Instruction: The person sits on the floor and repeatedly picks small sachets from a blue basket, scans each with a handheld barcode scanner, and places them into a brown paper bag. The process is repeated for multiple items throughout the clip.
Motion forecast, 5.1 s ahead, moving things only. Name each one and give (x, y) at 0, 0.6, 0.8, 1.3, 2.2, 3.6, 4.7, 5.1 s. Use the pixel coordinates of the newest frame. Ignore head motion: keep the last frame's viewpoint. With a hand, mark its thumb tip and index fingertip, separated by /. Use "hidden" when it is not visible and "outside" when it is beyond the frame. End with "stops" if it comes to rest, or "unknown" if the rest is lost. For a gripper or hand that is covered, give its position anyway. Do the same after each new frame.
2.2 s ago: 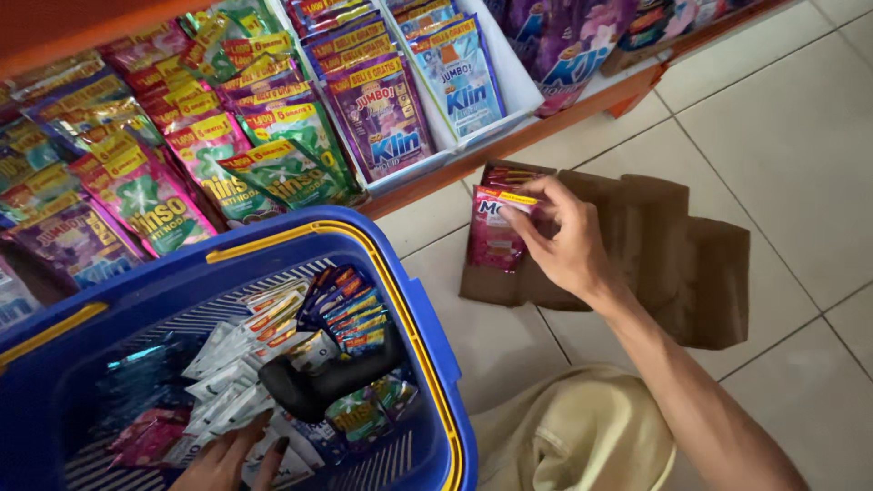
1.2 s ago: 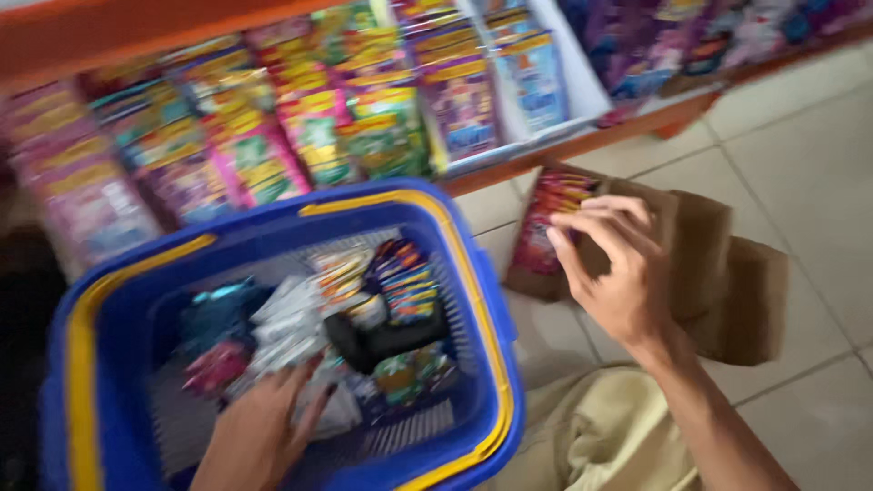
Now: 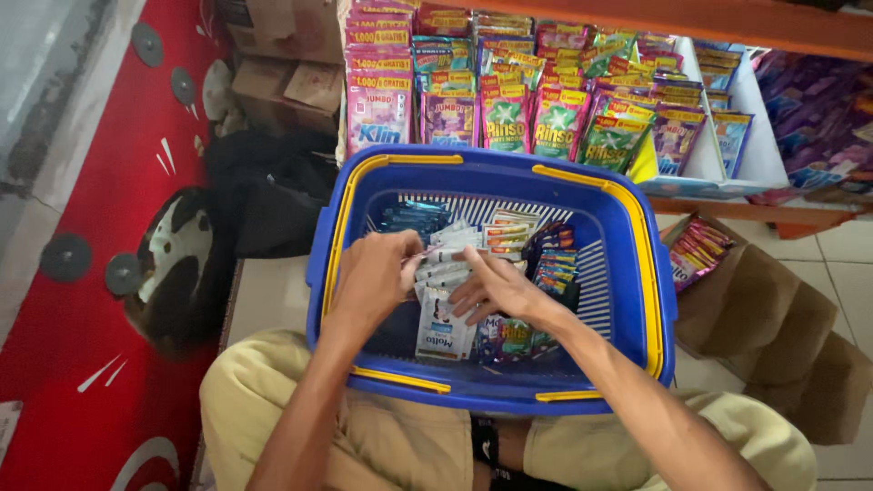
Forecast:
pink Molto sachet: (426, 255) (480, 246) (470, 253) (420, 228) (415, 222) (445, 233) (695, 264) (677, 275)
left hand: (416, 264)/(417, 261) (467, 291)/(459, 257) (462, 273)/(457, 230) (425, 237)/(420, 213) (398, 223)/(412, 214) (436, 241)/(447, 234) (493, 311)/(493, 279) (464, 313)/(461, 285)
right hand: (463, 251)/(451, 268) (482, 246)/(483, 223) (481, 251)/(480, 234) (526, 318)/(525, 284) (531, 331)/(517, 322) (491, 279)/(486, 250) (705, 260)/(718, 253) (692, 275)/(707, 266)

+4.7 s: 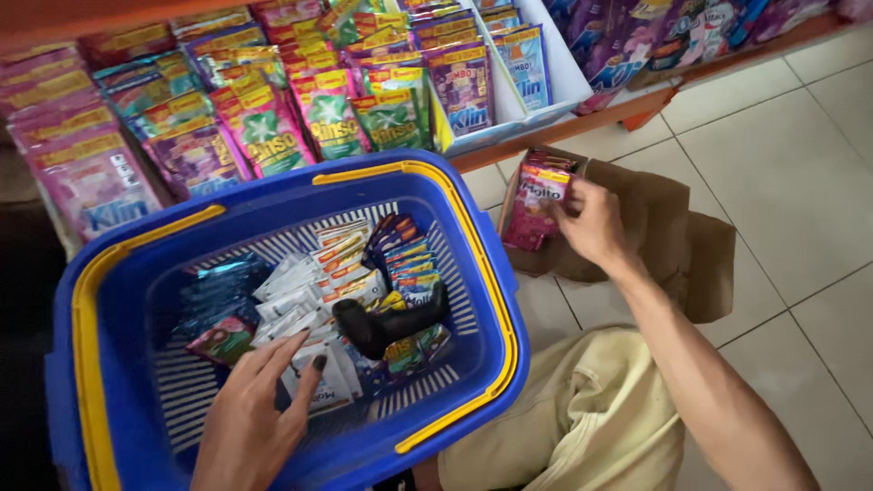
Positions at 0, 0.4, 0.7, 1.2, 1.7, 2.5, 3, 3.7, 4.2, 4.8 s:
pink Molto sachet: (536, 206) (532, 218) (533, 221) (531, 222) (521, 225) (499, 231) stops
pink and green Rinso sachet: (222, 340) (222, 340) (222, 340) (222, 340) (222, 340) (222, 340) (222, 340) (223, 310) (256, 321) (237, 305)
left hand: (317, 372)/(307, 333) (309, 372)/(296, 341) (314, 370)/(302, 338) (314, 370)/(302, 336) (212, 332)/(213, 309) (92, 335)/(84, 304) (96, 333)/(95, 312) (77, 331)/(90, 315) (213, 354)/(168, 289) (169, 336)/(164, 301)
right hand: (540, 202)/(551, 187) (543, 215)/(553, 200) (561, 223)/(554, 199) (562, 221)/(557, 195) (440, 233)/(446, 237) (224, 339)/(213, 319) (213, 326)/(202, 322) (195, 329)/(186, 329) (246, 417)/(235, 408) (389, 361)/(380, 308)

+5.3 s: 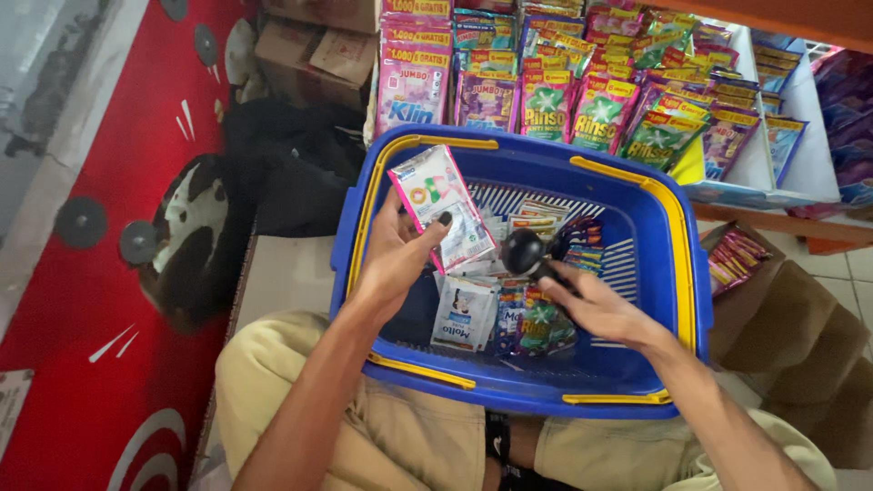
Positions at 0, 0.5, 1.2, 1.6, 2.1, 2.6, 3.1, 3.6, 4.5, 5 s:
black handheld barcode scanner: (533, 261) (559, 291) (544, 260) (525, 269) (553, 284) stops
pink and green Rinso sachet: (443, 210) (442, 208) (442, 209) (451, 214) (530, 255) (749, 262) (740, 281) (731, 286) (722, 291) (722, 277)
left hand: (447, 219)/(419, 179) (443, 224)/(426, 183) (448, 224)/(421, 180) (452, 230)/(443, 189) (519, 270)/(535, 239) (526, 293)/(539, 284) (519, 302)/(532, 272) (501, 290)/(507, 258) (505, 292)/(502, 260) (498, 281)/(496, 251)
right hand: (532, 289)/(533, 271) (597, 332)/(550, 320) (547, 292)/(572, 226) (566, 309)/(531, 238) (516, 292)/(516, 250) (785, 277)/(767, 251) (761, 278)/(771, 264) (741, 285)/(751, 280) (742, 298)/(741, 288) (742, 285)/(768, 283)

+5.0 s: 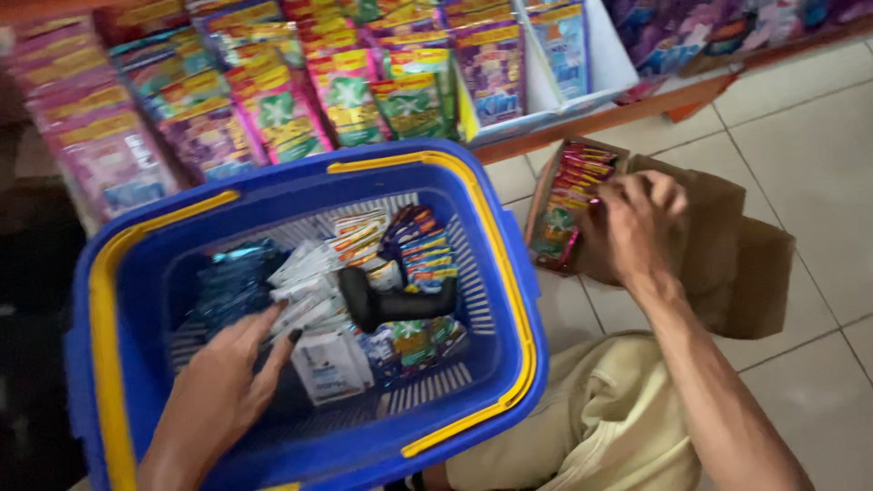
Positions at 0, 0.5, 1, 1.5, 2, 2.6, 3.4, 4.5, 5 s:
black handheld barcode scanner: (389, 303) (389, 303) (389, 303) (389, 303) (389, 303) (354, 305) (312, 366) (374, 296) (357, 282)
blue Molto sachet: (229, 308) (229, 308) (222, 305) (165, 309) (236, 339) (210, 307) (265, 338) (166, 324) (179, 305)
left hand: (294, 344)/(290, 306) (150, 329)/(170, 302) (86, 337)/(86, 304) (99, 328)/(87, 299) (191, 363)/(189, 310) (200, 348)/(206, 332) (228, 365)/(227, 311) (126, 338)/(149, 311) (139, 327)/(155, 293)
right hand: (575, 215)/(600, 200) (317, 308)/(311, 294) (232, 327)/(216, 305) (191, 292)/(181, 289) (206, 286)/(218, 289) (364, 318)/(364, 276) (253, 323)/(259, 305) (389, 352)/(400, 292) (345, 333)/(357, 294)

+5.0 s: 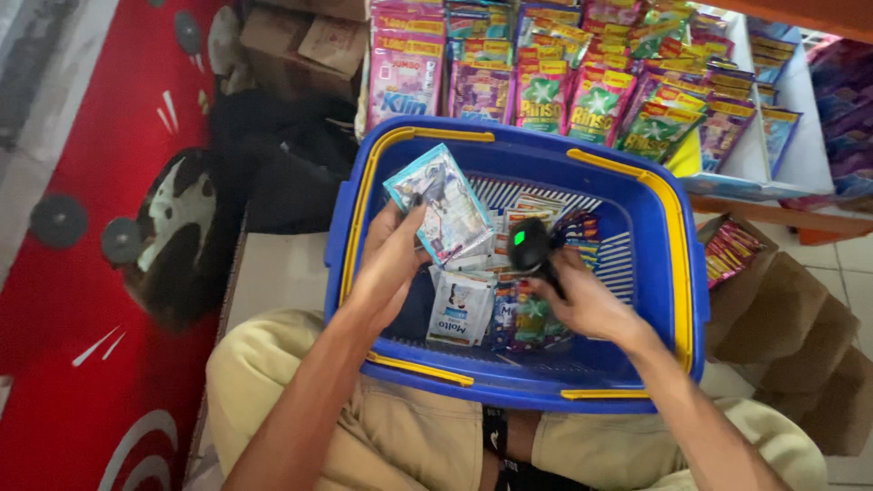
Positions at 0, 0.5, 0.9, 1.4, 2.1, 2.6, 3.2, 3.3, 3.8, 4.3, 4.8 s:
black handheld barcode scanner: (535, 254) (553, 280) (556, 264) (523, 291) (534, 327) stops
blue Molto sachet: (439, 205) (441, 208) (438, 207) (452, 214) (817, 278) (725, 291) (707, 288) (711, 288) (694, 292) (709, 288) (732, 287)
left hand: (426, 205)/(430, 187) (423, 206)/(433, 187) (431, 217)/(435, 195) (461, 251)/(452, 204) (777, 291)/(783, 296) (736, 251)/(756, 244) (709, 253)/(715, 258) (713, 254)/(720, 264) (700, 256)/(721, 257) (703, 263)/(734, 254) (711, 278)/(758, 252)
right hand: (524, 288)/(539, 262) (582, 319)/(539, 306) (565, 304)/(554, 270) (574, 318)/(533, 248) (769, 301)/(767, 284) (724, 312)/(730, 311) (700, 319)/(747, 290) (707, 311)/(755, 288) (659, 322)/(678, 311) (659, 315)/(686, 302) (656, 342)/(690, 307)

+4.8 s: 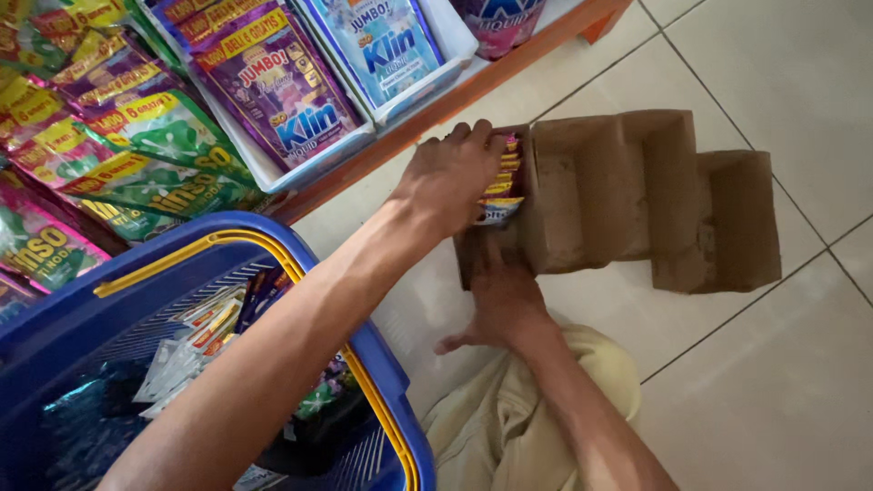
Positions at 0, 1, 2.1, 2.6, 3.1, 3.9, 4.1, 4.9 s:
left hand: (470, 218)/(495, 152) (466, 190)/(486, 123) (409, 249)/(419, 200) outside/(93, 453) outside/(90, 490) (66, 478)/(94, 467) (49, 479)/(75, 471) (104, 429)/(93, 421)
right hand: (441, 360)/(477, 262) (466, 266)/(480, 221) (461, 288)/(470, 276) outside (243, 444)/(236, 420) (145, 473)/(132, 449) (138, 471)/(131, 453) (133, 480)/(119, 463)

